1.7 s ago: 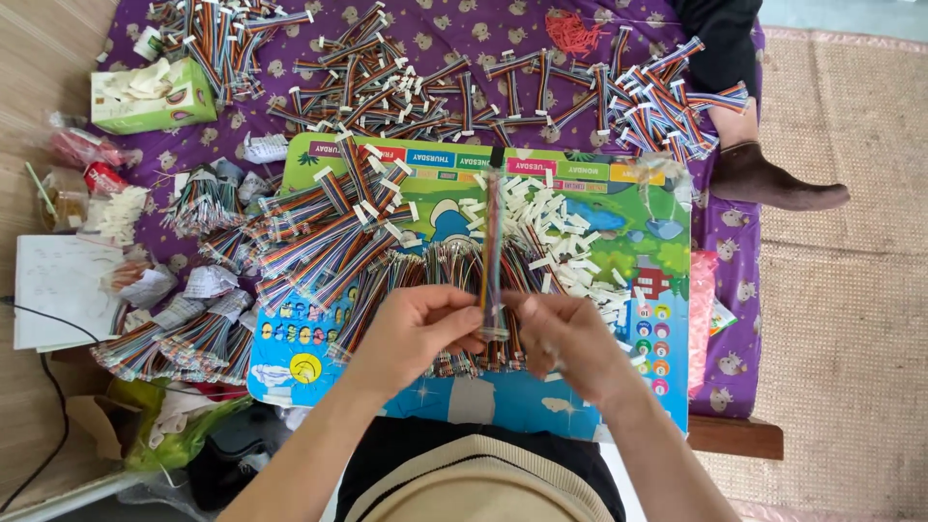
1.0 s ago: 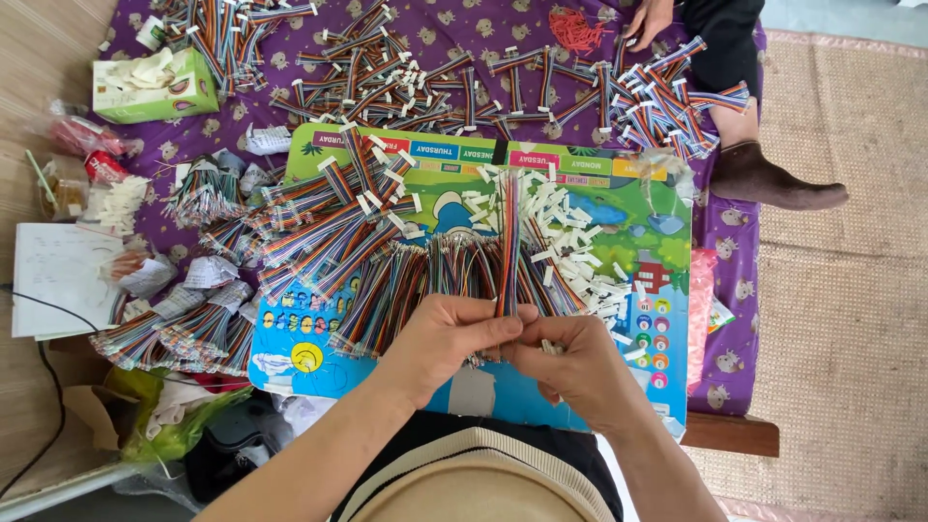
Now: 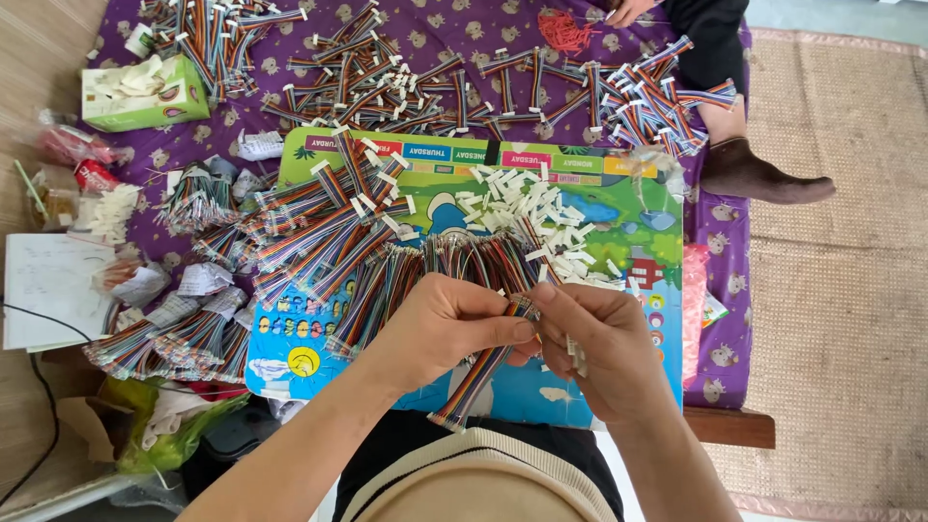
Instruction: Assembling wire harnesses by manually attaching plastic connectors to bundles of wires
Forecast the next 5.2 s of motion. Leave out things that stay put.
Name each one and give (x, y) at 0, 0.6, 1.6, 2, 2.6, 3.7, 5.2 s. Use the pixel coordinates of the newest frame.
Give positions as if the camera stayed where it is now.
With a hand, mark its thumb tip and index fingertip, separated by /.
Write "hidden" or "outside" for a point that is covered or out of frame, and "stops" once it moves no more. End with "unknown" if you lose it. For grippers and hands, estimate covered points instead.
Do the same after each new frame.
rainbow ribbon wire bundle: (483, 362) (471, 360) (452, 377) (439, 378) (435, 380) (421, 370) (457, 349)
handful of white plastic connectors: (576, 354) (566, 354) (553, 349) (551, 373) (564, 392) (575, 371) (556, 375)
left hand: (537, 331)/(530, 347) (524, 327)/(530, 334) (508, 349)/(516, 362) (508, 362)/(511, 375) (506, 373)/(510, 386) (501, 375)/(485, 386) (486, 354)/(462, 376)
right hand: (543, 293)/(531, 319) (532, 296)/(520, 305) (544, 318)/(503, 293) (525, 349)/(503, 332) (523, 370)/(515, 354) (522, 370)/(524, 359) (509, 348)/(511, 347)

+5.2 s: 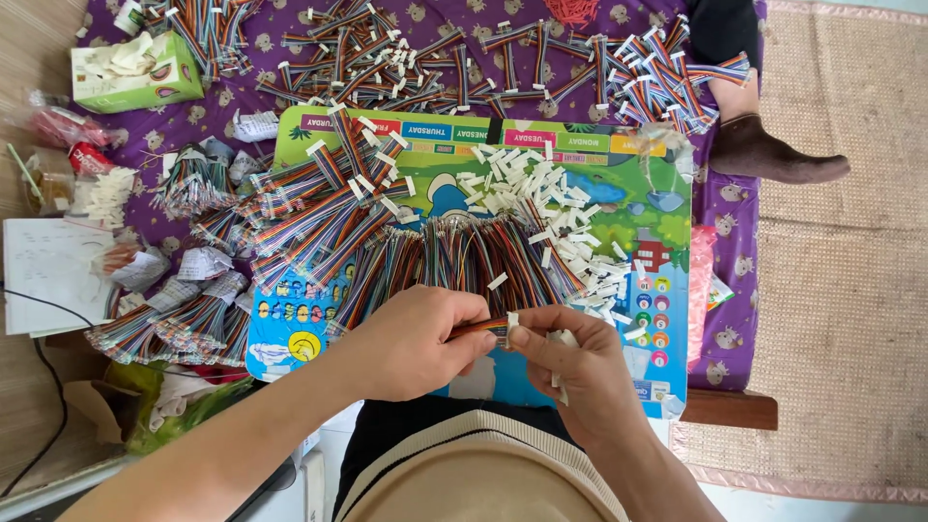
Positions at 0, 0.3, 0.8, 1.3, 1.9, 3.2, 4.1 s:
rainbow ribbon wire bundle: (461, 334) (463, 338) (432, 264) (348, 242) (348, 242) hidden hidden
rainbow ribbon wire bundle: hidden hidden hidden (561, 257) (539, 236) (481, 360) (473, 365)
handful of white plastic connectors: (563, 360) (563, 369) hidden hidden (584, 360) (585, 337) (583, 358)
small white plastic connector: (512, 329) (509, 339) (448, 258) (387, 201) (387, 201) hidden hidden
left hand: (490, 339)/(465, 361) (493, 351)/(456, 360) (429, 270)/(433, 289) (474, 255)/(479, 264) (543, 312)/(564, 308) (536, 318)/(540, 336) (537, 331)/(543, 336)
right hand: (515, 332)/(516, 331) (515, 343)/(518, 339) (545, 301)/(543, 302) (582, 280)/(579, 290) (538, 316)/(535, 339) (547, 280)/(526, 297) (542, 292)/(529, 325)

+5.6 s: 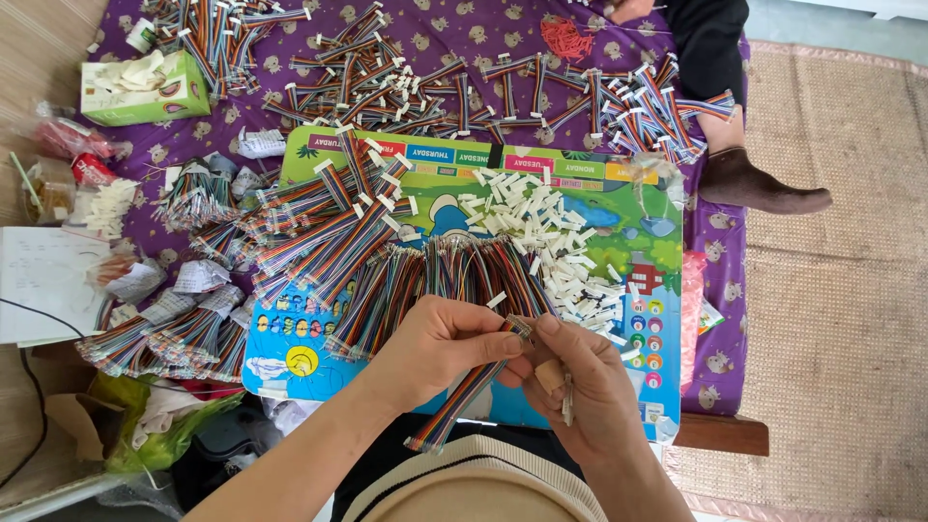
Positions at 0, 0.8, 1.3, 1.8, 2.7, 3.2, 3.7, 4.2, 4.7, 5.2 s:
rainbow ribbon wire bundle: (468, 386) (456, 361) (455, 379) (434, 379) (425, 380) (426, 371) stops
handful of white plastic connectors: (567, 391) (549, 345) (558, 343) (581, 352) (574, 362) stops
small white plastic connector: hidden hidden (510, 341) (529, 356) (517, 365) stops
left hand: (522, 342)/(532, 353) (502, 327)/(511, 340) (509, 371)/(507, 385) (504, 368)/(504, 381) (502, 380)/(490, 396) (507, 372)/(497, 386) (501, 378)/(487, 391) (500, 385)/(482, 398) (502, 385)/(486, 397) (506, 382)/(490, 393)
right hand: (545, 321)/(531, 353) (546, 321)/(524, 301) (518, 346)/(504, 333) (536, 358)/(520, 342) (525, 367)/(516, 349) (522, 369)/(521, 356) (517, 368)/(518, 361) (528, 376)/(522, 360) stops

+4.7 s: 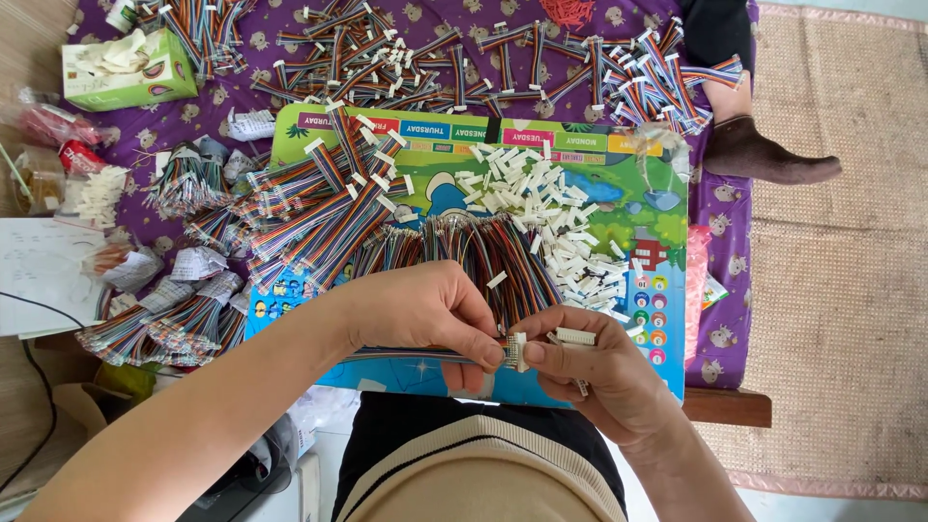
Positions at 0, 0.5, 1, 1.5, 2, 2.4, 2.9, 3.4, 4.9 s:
rainbow ribbon wire bundle: (423, 352) (428, 351) (431, 353) (452, 358) (463, 362) (486, 337) (480, 327) (475, 330) (346, 239)
small white plastic connector: (519, 351) (520, 349) (518, 345) (516, 344) (516, 346) (517, 343) (516, 332) (513, 330) (383, 185)
left hand: (503, 365)/(487, 378) (506, 362)/(490, 373) (504, 357)/(484, 370) (510, 359)/(491, 372) (497, 352)/(481, 383) (501, 350)/(472, 377) (499, 341)/(472, 361) (494, 344)/(462, 357) (525, 311)/(529, 314)
right hand: (529, 354)/(522, 338) (531, 351)/(524, 333) (526, 346)/(524, 335) (522, 347)/(523, 340) (514, 350)/(519, 343) (515, 344)/(517, 337) (517, 333)/(516, 323) (516, 330)/(513, 318) (563, 298)/(561, 301)

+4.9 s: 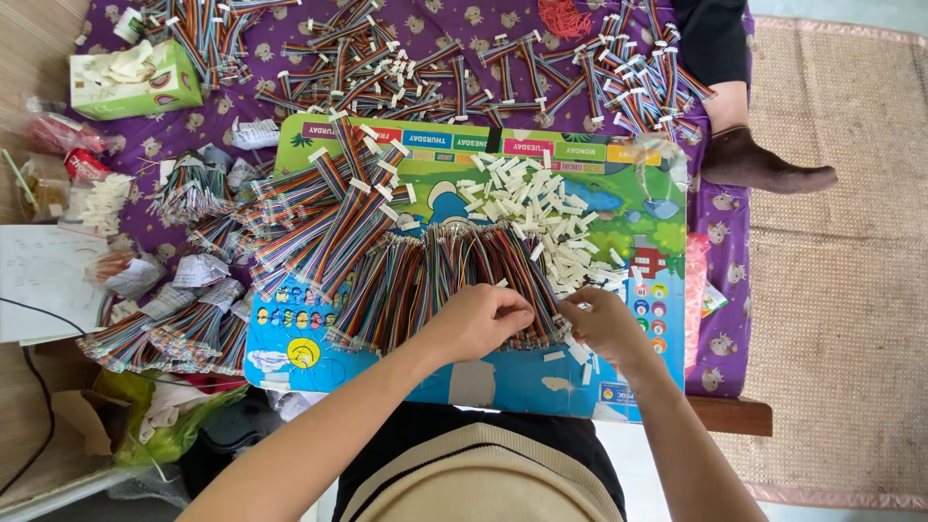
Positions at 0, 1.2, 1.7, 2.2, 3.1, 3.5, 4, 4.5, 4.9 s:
rainbow ribbon wire bundle: (545, 287) (509, 254) (494, 285) (506, 357) (494, 370) (489, 378) (486, 367) (483, 375) (476, 362)
handful of white plastic connectors: hidden (588, 343) (584, 358) (608, 319) (600, 320) (599, 325) (602, 323) (591, 341) (597, 321)
left hand: (526, 317)/(531, 321) (544, 323)/(554, 315) (498, 241)/(513, 255) (548, 309)/(545, 327) (548, 334)/(539, 350) (549, 339)/(539, 359) (536, 326)/(539, 336) (537, 336)/(532, 351) (540, 320)/(540, 330)
right hand: (564, 305)/(562, 308) (539, 329)/(553, 348) (534, 357)/(545, 363) (560, 295)/(538, 300) (534, 295)/(525, 294) (547, 300)/(521, 296) (556, 293)/(535, 300) (549, 295)/(526, 307) (551, 280)/(534, 287)

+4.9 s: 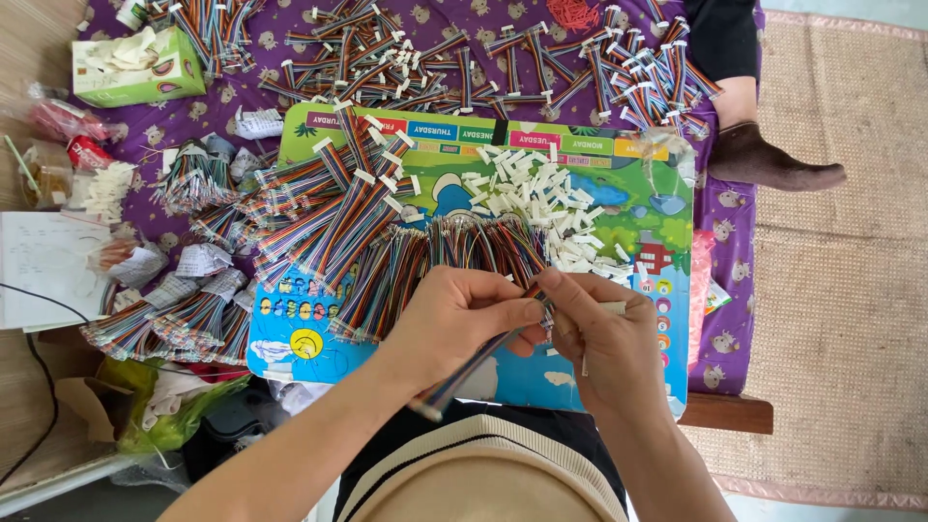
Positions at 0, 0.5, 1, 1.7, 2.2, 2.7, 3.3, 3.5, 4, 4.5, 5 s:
rainbow ribbon wire bundle: (478, 354) (476, 341) (472, 364) (468, 355) (439, 363) (437, 359) (433, 360) (435, 354) (429, 356) (434, 346) (457, 354)
handful of white plastic connectors: (600, 315) (580, 328) (573, 340) (579, 352) (586, 361) (588, 363) (584, 356) stops
small white plastic connector: hidden hidden (532, 312) (533, 327) (534, 337) (535, 342) (531, 345) (531, 344) (527, 347) (529, 345) (526, 340)
left hand: (544, 312)/(543, 323) (524, 302)/(531, 309) (527, 347)/(532, 351) (528, 333)/(532, 339) (512, 363)/(514, 365) (514, 359)/(518, 364) (513, 363)/(496, 379) (513, 358)/(500, 371) (506, 362)/(487, 377) (512, 351)/(497, 366) (515, 352)/(494, 370)
right hand: (554, 273)/(537, 280) (575, 302)/(539, 275) (541, 322)/(527, 287) (542, 327)/(530, 308) (548, 344)/(532, 325) (545, 349)/(531, 328) (544, 346)/(535, 331) (538, 352)/(531, 335) (535, 351)/(528, 338) (532, 353)/(530, 340) (527, 342)/(528, 336)

